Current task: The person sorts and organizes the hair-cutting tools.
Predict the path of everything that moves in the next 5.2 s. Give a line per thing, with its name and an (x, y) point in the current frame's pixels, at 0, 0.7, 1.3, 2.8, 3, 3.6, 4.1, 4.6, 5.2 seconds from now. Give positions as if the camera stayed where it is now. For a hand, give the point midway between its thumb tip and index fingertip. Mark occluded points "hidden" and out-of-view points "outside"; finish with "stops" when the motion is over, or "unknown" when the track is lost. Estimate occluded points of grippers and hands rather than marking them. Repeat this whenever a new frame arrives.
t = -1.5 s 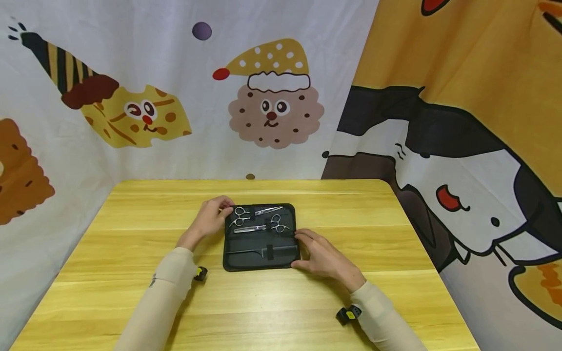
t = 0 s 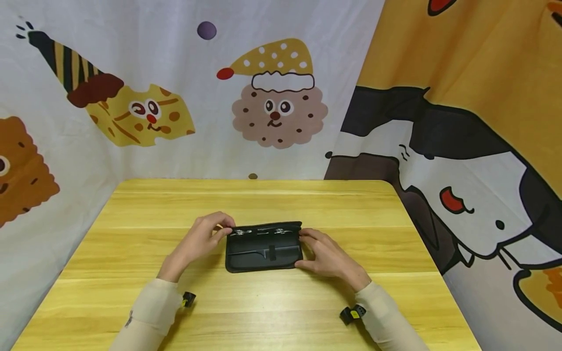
left hand: (234, 230) (233, 244) (233, 254) (241, 252) (246, 246) (251, 250) stops
right hand: (298, 253) (300, 253) (301, 253) (299, 253) (299, 254) (299, 254) (299, 254) (300, 254) (307, 243)

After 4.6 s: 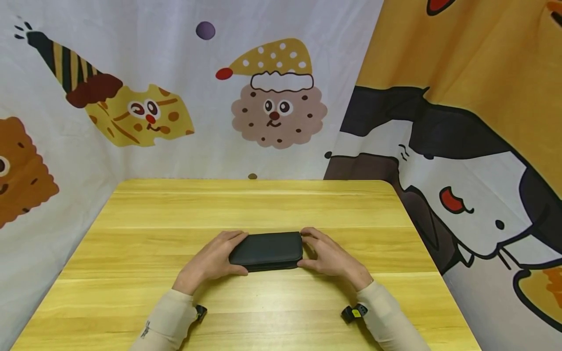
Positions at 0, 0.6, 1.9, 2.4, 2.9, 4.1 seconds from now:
right hand: (299, 254) (307, 243) unknown

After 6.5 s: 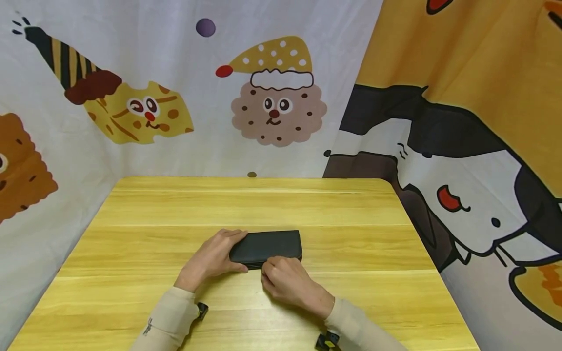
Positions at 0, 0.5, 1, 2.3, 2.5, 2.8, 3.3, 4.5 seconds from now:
right hand: (266, 278) (263, 284) (265, 266) (286, 247) stops

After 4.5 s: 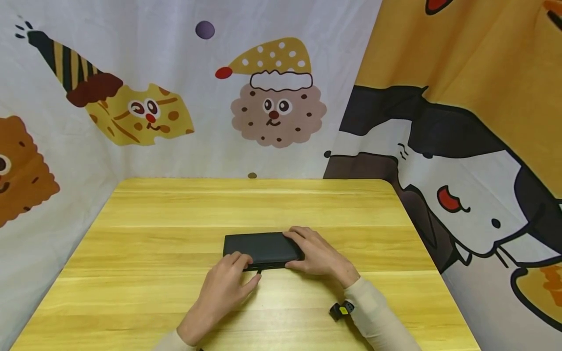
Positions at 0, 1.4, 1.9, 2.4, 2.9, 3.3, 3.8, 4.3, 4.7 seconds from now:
left hand: (257, 273) (260, 275) (260, 274) (260, 273) (254, 274) (241, 276) (232, 273) (226, 269) (224, 263)

